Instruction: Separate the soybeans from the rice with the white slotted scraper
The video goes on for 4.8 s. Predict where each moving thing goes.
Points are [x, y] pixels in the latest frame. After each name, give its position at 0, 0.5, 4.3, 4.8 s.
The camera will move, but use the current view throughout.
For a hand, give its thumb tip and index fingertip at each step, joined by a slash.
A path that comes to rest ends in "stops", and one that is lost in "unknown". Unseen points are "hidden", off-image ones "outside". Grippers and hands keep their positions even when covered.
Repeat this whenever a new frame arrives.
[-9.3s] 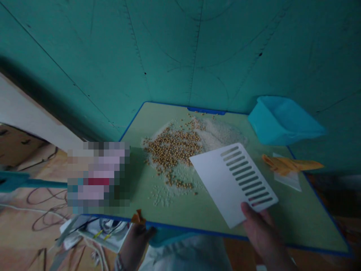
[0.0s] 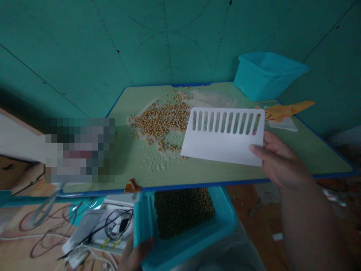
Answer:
white slotted scraper: [225, 135] [221, 141] [178, 126] [175, 133]
pile of yellow soybeans: [164, 122] [164, 122] [174, 109] [173, 111]
right hand: [249, 145]/[245, 131] [248, 150]/[241, 134] [203, 131]/[197, 128] [201, 135]/[194, 132]

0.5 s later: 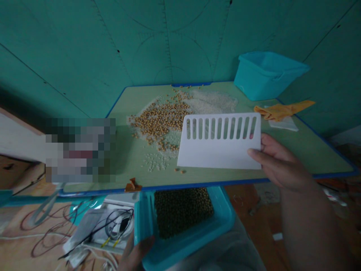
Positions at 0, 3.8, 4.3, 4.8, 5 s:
white slotted scraper: [221, 141] [178, 126] [175, 133] [172, 138] [172, 139]
pile of yellow soybeans: [162, 121] [174, 109] [173, 111] stops
right hand: [248, 149]/[241, 134] [203, 131]/[197, 128] [201, 135]/[194, 132] [199, 139]/[192, 135] [199, 139]/[192, 136]

